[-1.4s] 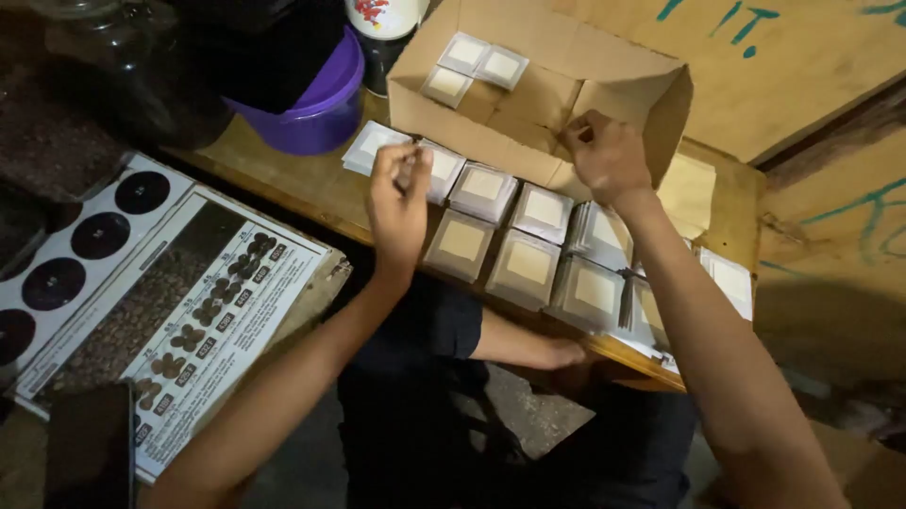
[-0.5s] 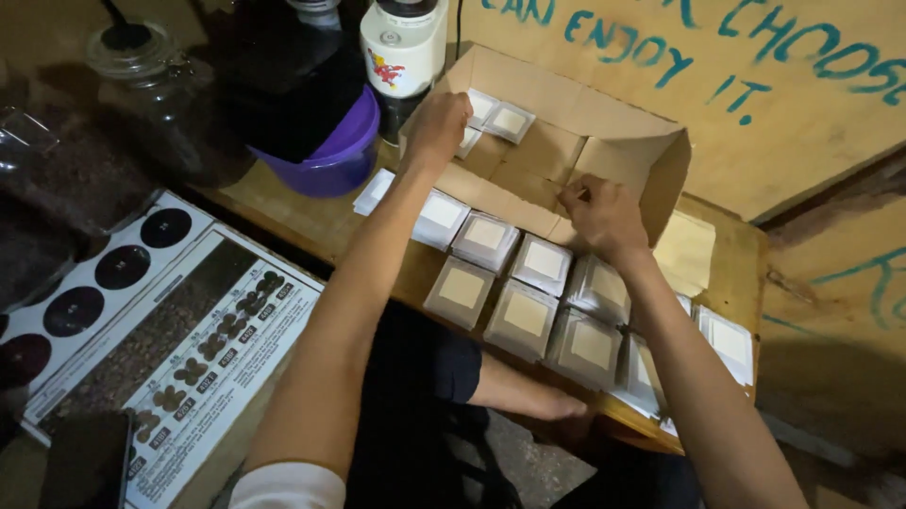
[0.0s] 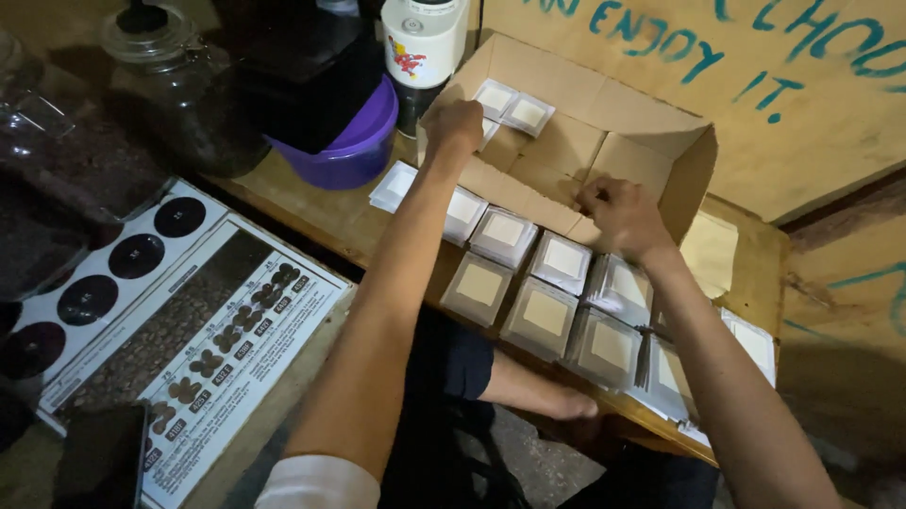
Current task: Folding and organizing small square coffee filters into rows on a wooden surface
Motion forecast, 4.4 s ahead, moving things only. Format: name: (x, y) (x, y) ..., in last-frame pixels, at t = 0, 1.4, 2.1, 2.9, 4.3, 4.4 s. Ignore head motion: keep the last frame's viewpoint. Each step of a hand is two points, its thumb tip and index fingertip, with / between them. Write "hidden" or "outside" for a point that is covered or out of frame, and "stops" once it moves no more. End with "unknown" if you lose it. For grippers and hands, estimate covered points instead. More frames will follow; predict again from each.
white square coffee filter: (486, 131) (490, 125) (623, 148) (603, 269) (544, 297) (551, 305)
left hand: (473, 137)/(467, 122) (464, 107)/(462, 103) (479, 97)/(490, 83) (553, 279)/(549, 223) (537, 315)/(527, 323) (538, 322)/(528, 333)
right hand: (582, 194)/(580, 205) (496, 116)/(488, 120) (637, 171)/(635, 156) (613, 270)/(617, 259) (543, 318)/(553, 308) (548, 318)/(551, 317)

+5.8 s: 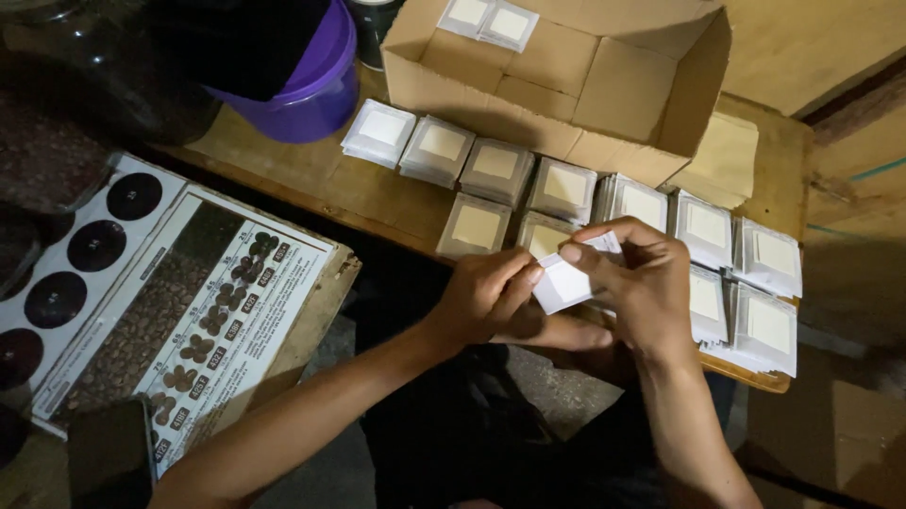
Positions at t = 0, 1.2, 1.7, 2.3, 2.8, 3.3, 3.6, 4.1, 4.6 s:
white square coffee filter: (569, 274) (555, 253) (549, 249) (551, 249) (546, 238) (545, 228) (538, 249) (538, 237) (547, 225)
left hand: (548, 274)/(532, 285) (547, 256)/(519, 274) (544, 247)/(511, 270) (555, 259)/(516, 268) (552, 246)/(529, 259) (530, 232)/(515, 210) (499, 271)/(493, 191) (538, 257)/(487, 180) (534, 246)/(487, 182)
right hand: (561, 257)/(575, 241) (532, 254)/(548, 248) (566, 229)/(563, 241) (582, 229)/(585, 251) (579, 225)/(576, 253) (561, 258)/(577, 241) (584, 246)/(569, 250) (545, 263)/(576, 207) (578, 245)/(591, 227)

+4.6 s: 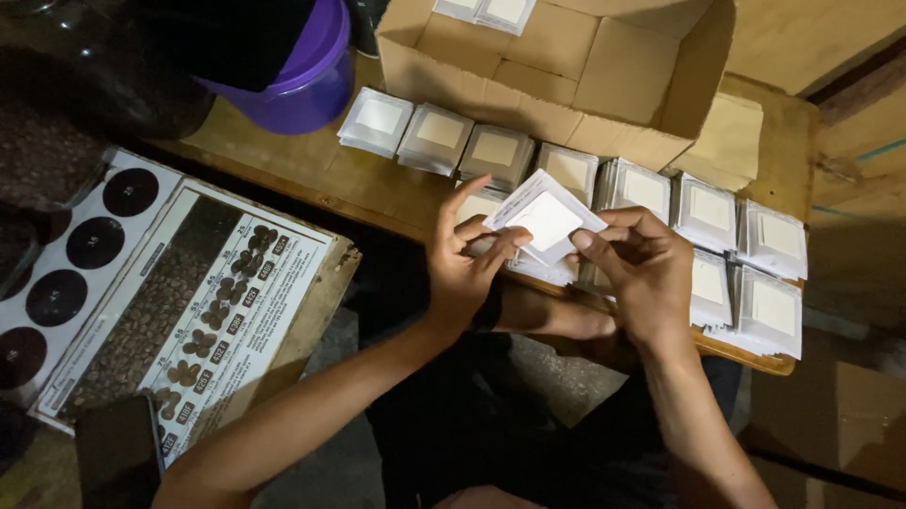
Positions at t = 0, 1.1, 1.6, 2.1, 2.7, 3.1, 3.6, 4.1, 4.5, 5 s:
white square coffee filter: (545, 219) (531, 176) (501, 190) (480, 210) stops
left hand: (532, 240)/(483, 177) (493, 186)/(470, 141) (483, 170)/(474, 150) (463, 196)/(449, 165) (440, 197)/(436, 191) (448, 205)/(444, 210) (441, 205)/(440, 195) (433, 188)/(433, 180) (485, 129)/(488, 113) outside
right hand: (577, 239)/(590, 220) (538, 180)/(543, 187) (513, 193)/(516, 179) (504, 209)/(500, 172) (462, 267)/(471, 229) (469, 252)/(468, 233) (503, 201)/(500, 185) (619, 86)/(631, 105) (620, 85)/(629, 91) (628, 99)/(637, 105)

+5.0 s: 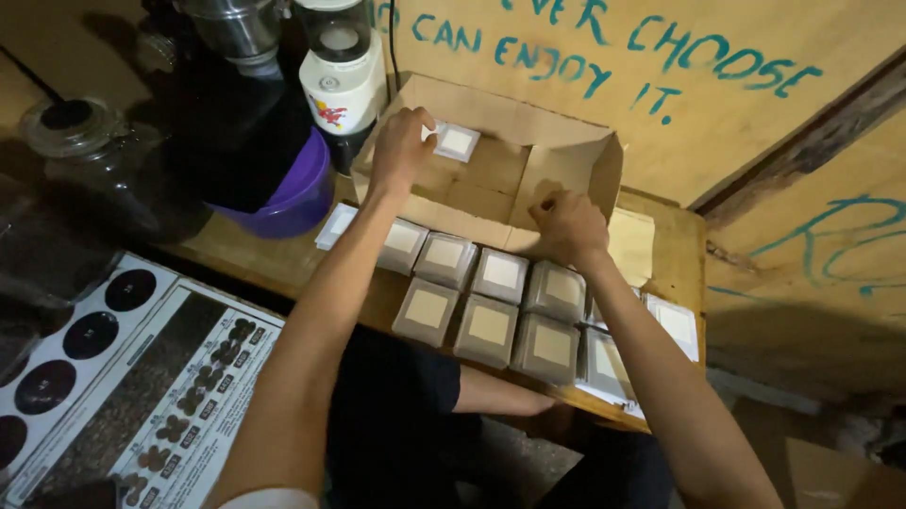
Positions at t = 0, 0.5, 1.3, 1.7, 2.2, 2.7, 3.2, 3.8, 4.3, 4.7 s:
white square coffee filter: (456, 141) (456, 141) (456, 141) (456, 141) (456, 141) (456, 141) (456, 141) (452, 140) (468, 131) (505, 126)
left hand: (432, 139)/(430, 132) (424, 151)/(432, 127) (419, 148)/(422, 123) (421, 151)/(423, 130) (423, 148)/(421, 132) (421, 150)/(419, 140) (417, 151)/(417, 136) (421, 148)/(416, 136) (411, 130)/(410, 121) (413, 130)/(410, 123)
right hand: (536, 215)/(545, 218) (528, 220)/(532, 218) (479, 148)/(468, 140) (476, 158)/(467, 142) (468, 163)/(454, 141) (473, 148)/(474, 126) (474, 151)/(469, 130) (461, 143)/(450, 130) (463, 137)/(465, 118) (502, 132)/(499, 130)

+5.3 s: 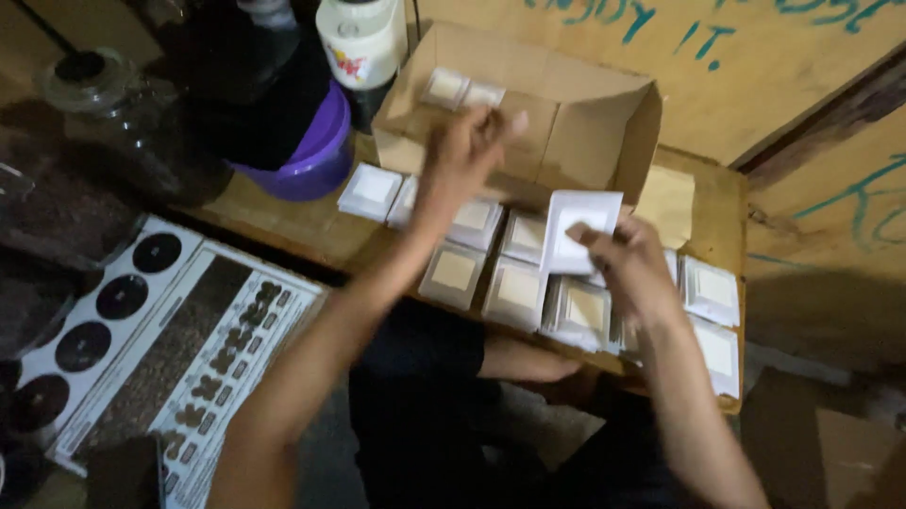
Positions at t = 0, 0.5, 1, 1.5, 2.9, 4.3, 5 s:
white square coffee filter: (582, 232) (542, 339) (516, 369) (532, 368) (562, 355) (514, 327) (517, 337)
left hand: (509, 124)/(504, 131) (530, 309)/(519, 325) (501, 343)/(495, 352) (513, 361)/(496, 371) (533, 365)/(506, 384) (503, 315)/(500, 318) (498, 313)/(498, 332)
right hand: (568, 228)/(573, 230) (561, 308)/(551, 316) (535, 349)/(528, 349) (526, 388)/(530, 363) (568, 361)/(567, 353) (526, 313)/(528, 318) (517, 311)/(518, 320)

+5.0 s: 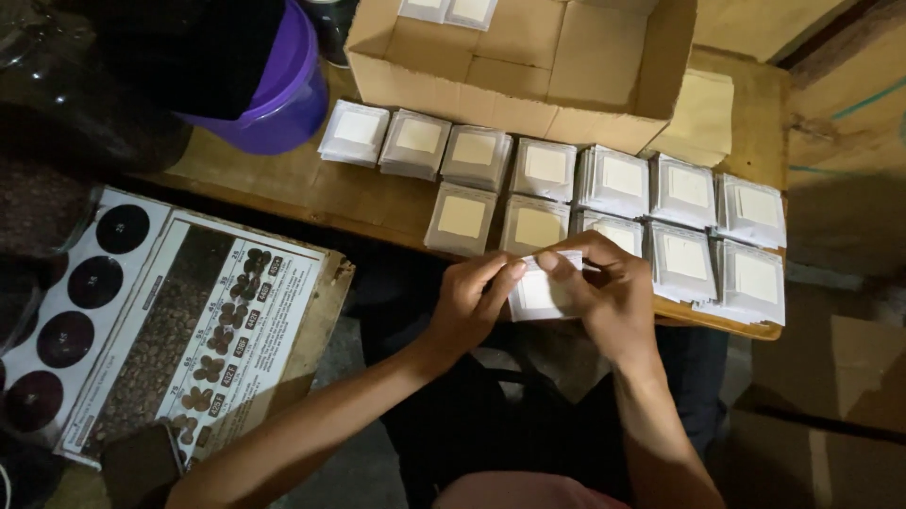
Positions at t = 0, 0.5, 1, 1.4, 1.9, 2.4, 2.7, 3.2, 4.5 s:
white square coffee filter: (544, 286) (523, 261) (507, 247) (511, 243) (521, 248) (548, 249) (570, 267) (643, 247) (455, 227)
left hand: (522, 262)/(523, 283) (519, 248)/(509, 243) (492, 233)/(486, 248) (517, 248)/(493, 267) (525, 259)/(494, 274) (542, 281)/(524, 265) (542, 299)/(531, 292) (537, 312)/(551, 322) (401, 208)/(416, 191)
right hand: (544, 258)/(546, 268) (544, 256)/(551, 247) (528, 254)/(536, 251) (521, 271)/(535, 260) (573, 244)/(562, 273) (554, 257)/(574, 251) (581, 266)/(590, 265) (662, 260)/(680, 246) (462, 262)/(464, 228)

